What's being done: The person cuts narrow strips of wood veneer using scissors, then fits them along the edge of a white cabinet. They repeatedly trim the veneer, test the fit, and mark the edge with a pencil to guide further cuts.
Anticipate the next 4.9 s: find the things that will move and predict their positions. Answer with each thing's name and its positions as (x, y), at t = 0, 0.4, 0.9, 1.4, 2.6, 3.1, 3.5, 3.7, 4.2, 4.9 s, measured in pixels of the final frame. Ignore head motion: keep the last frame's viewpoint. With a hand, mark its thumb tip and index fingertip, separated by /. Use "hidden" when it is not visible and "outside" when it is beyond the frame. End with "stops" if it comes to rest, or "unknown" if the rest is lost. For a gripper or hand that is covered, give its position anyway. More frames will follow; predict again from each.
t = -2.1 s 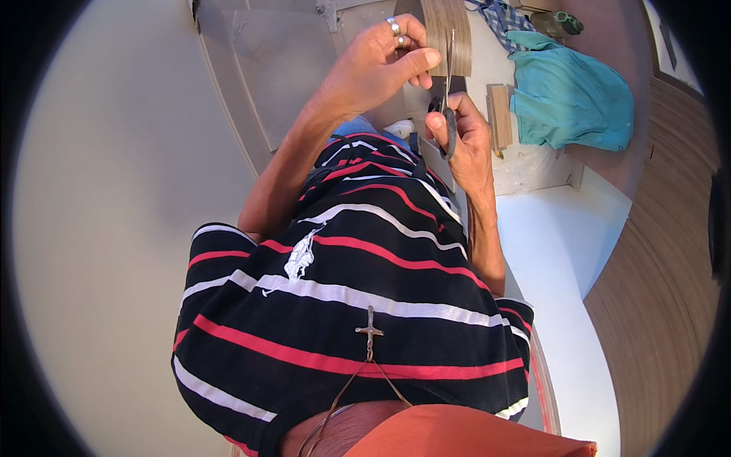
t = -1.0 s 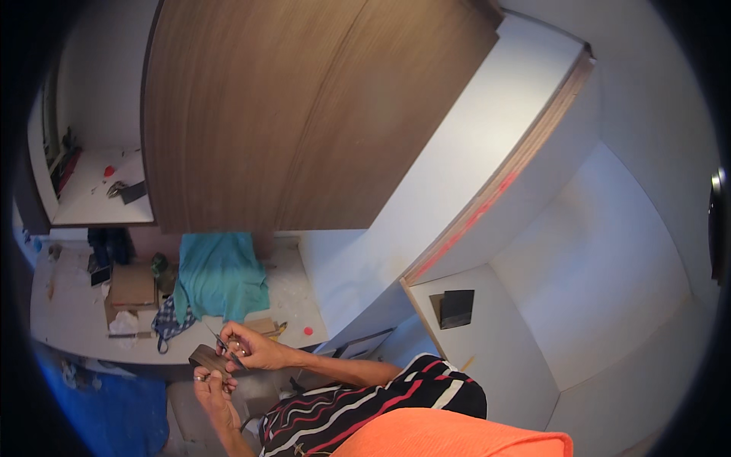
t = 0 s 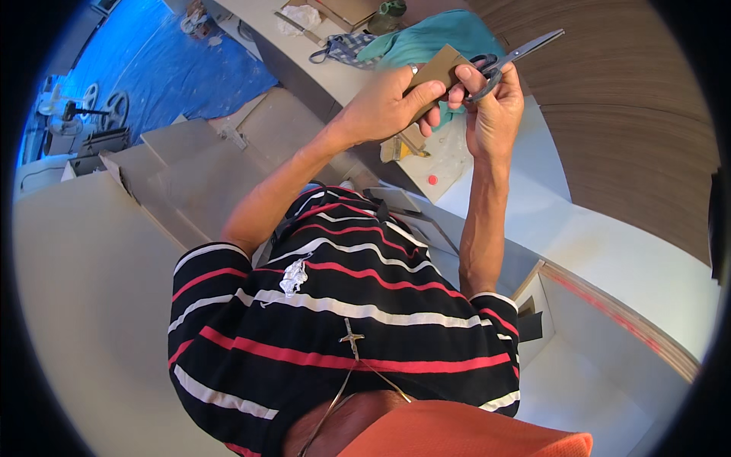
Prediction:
black-handled scissors: (505, 62) (464, 81) (413, 123) (397, 124) (387, 127) (382, 136) (380, 146) (380, 146) (379, 155) (386, 163)
long wood veneer strip: (436, 75) (397, 75) (367, 84) (362, 93) (350, 98) (345, 111) (346, 124) (342, 126) (344, 139) (354, 149)
left hand: (439, 84)/(441, 96) (395, 77)/(402, 83) (369, 86)/(373, 93) (367, 98)/(371, 99) (350, 101)/(359, 101) (347, 116)/(357, 117) (350, 130)/(358, 134) (345, 133)/(354, 135) (347, 147)/(358, 144) (355, 159)/(360, 159)
right hand: (466, 75)/(478, 68) (438, 102)/(445, 94) (404, 150)/(406, 135) (393, 152)/(392, 135) (378, 162)/(393, 156) (370, 171)/(383, 162) (368, 181)/(379, 168) (365, 181)/(379, 171) (362, 190)/(375, 176) (367, 198)/(378, 184)

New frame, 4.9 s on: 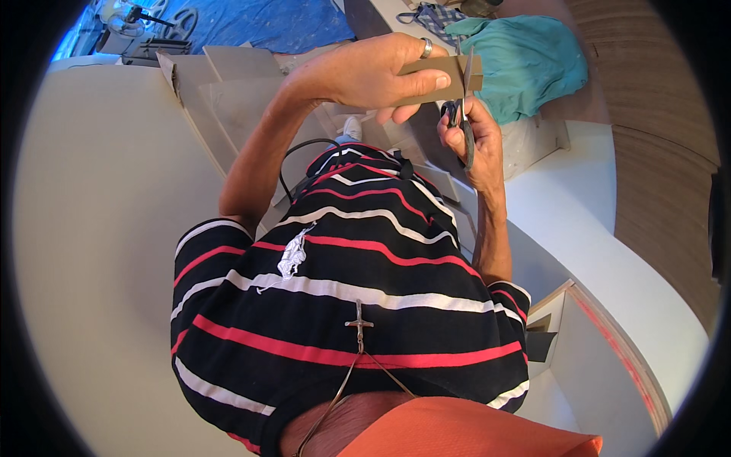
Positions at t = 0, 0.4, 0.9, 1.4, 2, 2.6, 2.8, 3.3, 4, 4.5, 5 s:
black-handled scissors: (464, 105) (461, 102) (512, 63) (496, 63) (443, 94) (440, 89) (441, 89) (441, 87) (439, 88) (440, 87) (446, 86)
long wood veneer strip: (439, 75) (436, 70) (429, 66) (419, 68) (406, 38) (409, 50) (409, 52) (407, 48) (403, 42) (407, 45) (417, 48)
left hand: (438, 83)/(441, 90) (439, 73)/(441, 82) (428, 67)/(426, 80) (417, 71)/(419, 68) (410, 40)/(409, 50) (407, 52)/(411, 59) (406, 54)/(415, 57) unknown
right hand: (436, 132)/(448, 125) (438, 127)/(445, 115) (457, 73)/(483, 48) (450, 72)/(480, 54) (429, 120)/(440, 108) (422, 120)/(446, 102) (421, 122)/(446, 104) (420, 122)/(449, 101) (421, 117)/(456, 112) (422, 118)/(454, 111) (428, 115)/(462, 111)

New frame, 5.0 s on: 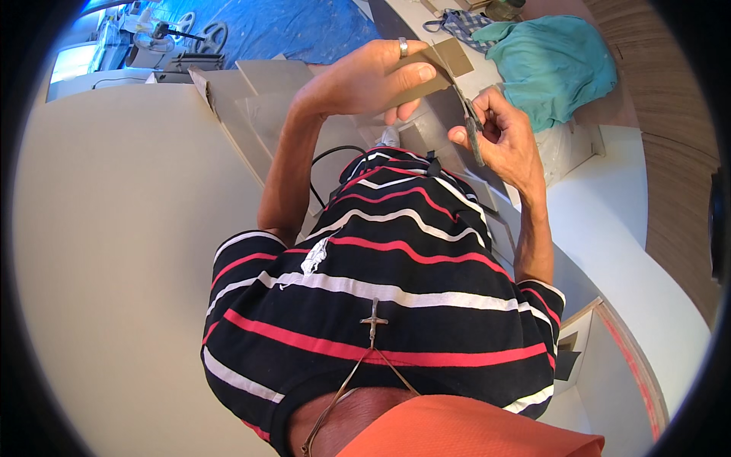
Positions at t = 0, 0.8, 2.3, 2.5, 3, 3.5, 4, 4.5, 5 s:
black-handled scissors: (464, 103) (465, 105) (505, 54) (476, 50) (457, 75) (454, 120) (452, 109) (458, 109) (459, 112)
long wood veneer strip: (431, 66) (434, 78) (434, 97) (425, 87) (403, 82) (420, 44) (424, 51) (430, 44) (433, 48)
left hand: (430, 70)/(438, 78) (435, 81)/(441, 86) (435, 98)/(429, 108) (429, 79)/(425, 83) (406, 75)/(418, 87) (422, 40)/(424, 51) (433, 49)/(436, 55) (435, 48)/(438, 52) (439, 52)/(445, 51)
right hand: (447, 135)/(482, 128) (448, 140)/(483, 130) (474, 86)/(477, 63) (446, 83)/(452, 60) (430, 89)/(445, 77) (448, 142)/(450, 144) (449, 135)/(449, 138) (455, 133)/(449, 134) (457, 139)/(451, 139)

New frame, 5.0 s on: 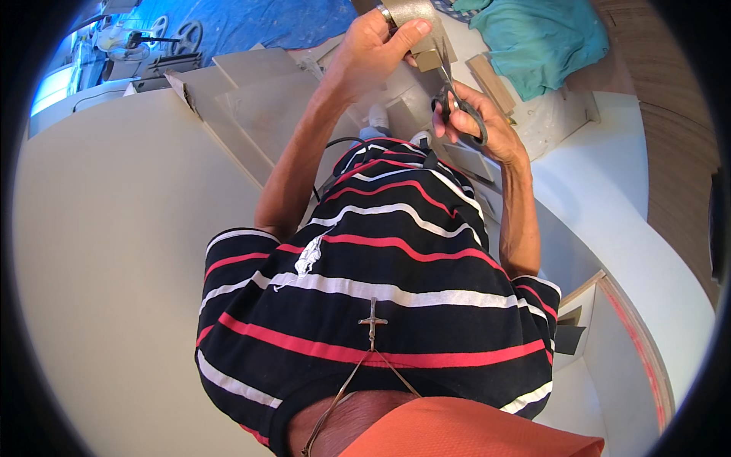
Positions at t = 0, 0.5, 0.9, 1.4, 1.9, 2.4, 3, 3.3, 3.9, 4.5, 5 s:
left hand: (423, 24)/(429, 23) (421, 25)/(429, 26) (419, 25)/(426, 29) (420, 21)/(430, 25) (438, 32)/(439, 39) (424, 22)/(431, 27) (419, 24)/(426, 27) (415, 25)/(419, 29) (415, 23)/(421, 26) (413, 23)/(420, 22) (428, 26)/(436, 24)
right hand: (449, 114)/(442, 114) (448, 117)/(444, 115) (452, 125)/(441, 119) (450, 124)/(441, 114) (449, 124)/(445, 116) (452, 132)/(445, 121) (450, 130)/(444, 118) (456, 131)/(446, 119) (446, 131)/(449, 121) (439, 130)/(458, 124) (447, 129)/(453, 122)

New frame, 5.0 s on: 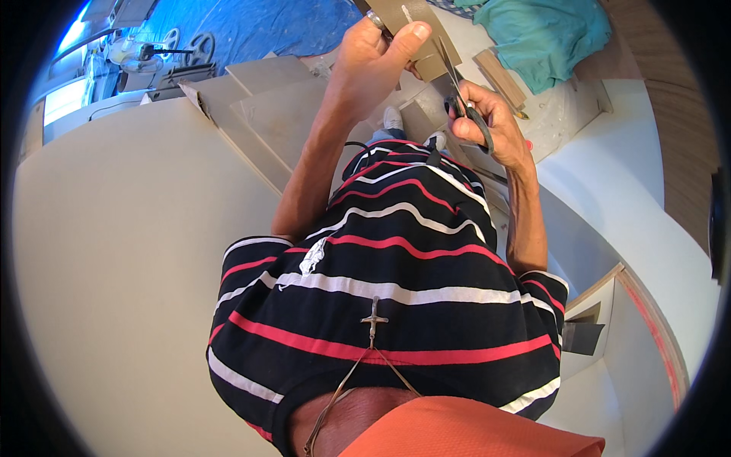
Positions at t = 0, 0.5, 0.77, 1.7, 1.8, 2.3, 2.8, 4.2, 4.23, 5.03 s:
black-handled scissors: (457, 90) (458, 86) (459, 95) (465, 93) (464, 93) (465, 89) (464, 88) (518, 106) (523, 91) (450, 10)
long wood veneer strip: (413, 23) (412, 25) (408, 26) (416, 26) (416, 26) (420, 27) (420, 26) (430, 13) (435, 14) outside
left hand: (420, 27)/(429, 24) (417, 28)/(428, 26) (409, 37)/(424, 32) (423, 34)/(434, 23) (425, 35)/(435, 21) (429, 35)/(438, 15) (428, 39)/(435, 11) (464, 48)/(470, 24) (466, 50)/(469, 24) outside
right hand: (449, 127)/(457, 119) (451, 125)/(462, 118) (449, 130)/(462, 122) (455, 129)/(470, 121) (455, 128)/(470, 120) (454, 125)/(468, 117) (451, 123)/(466, 115) (502, 98)/(511, 75) (500, 92)/(514, 72) (414, 8)/(444, 1)

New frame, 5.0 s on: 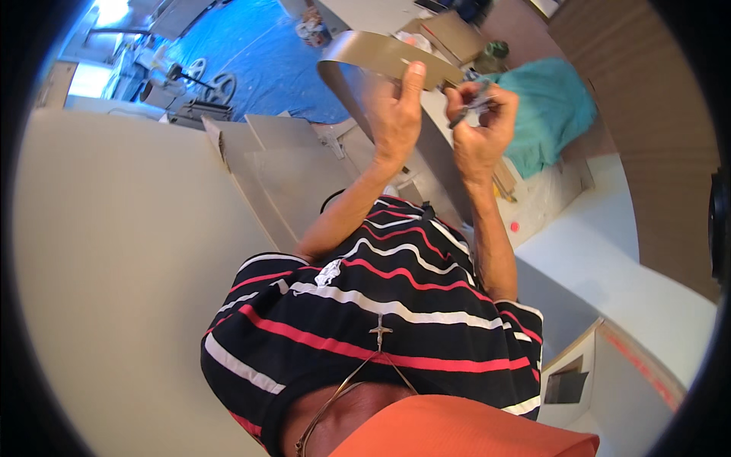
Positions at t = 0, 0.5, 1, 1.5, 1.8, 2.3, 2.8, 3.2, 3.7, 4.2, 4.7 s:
black-handled scissors: (476, 103) (527, 108) (464, 114) (467, 105) (468, 104) (466, 107) (428, 132) (440, 142) (486, 190) (487, 183) (507, 157)
long wood veneer strip: (383, 54) (418, 64) (414, 57) (417, 58) (413, 62) (375, 69) (345, 99) (389, 128) (418, 120) (437, 117) (450, 110)
left hand: (424, 70)/(418, 54) (454, 77)/(451, 61) (448, 65)/(444, 53) (451, 71)/(450, 63) (447, 78)/(448, 75) (448, 80)/(446, 84) (374, 100)/(374, 95) (417, 132)/(412, 128) (432, 124)/(430, 116) (450, 127)/(450, 122) (470, 120)/(467, 113)
right hand: (449, 97)/(474, 95) (483, 101)/(505, 98) (441, 133)/(450, 124) (445, 122)/(452, 110) (444, 119)/(450, 108) (444, 116)/(461, 115) (403, 148)/(415, 131) (433, 145)/(446, 129) (475, 189)/(489, 196) (485, 178)/(492, 182) (491, 148)/(504, 137)

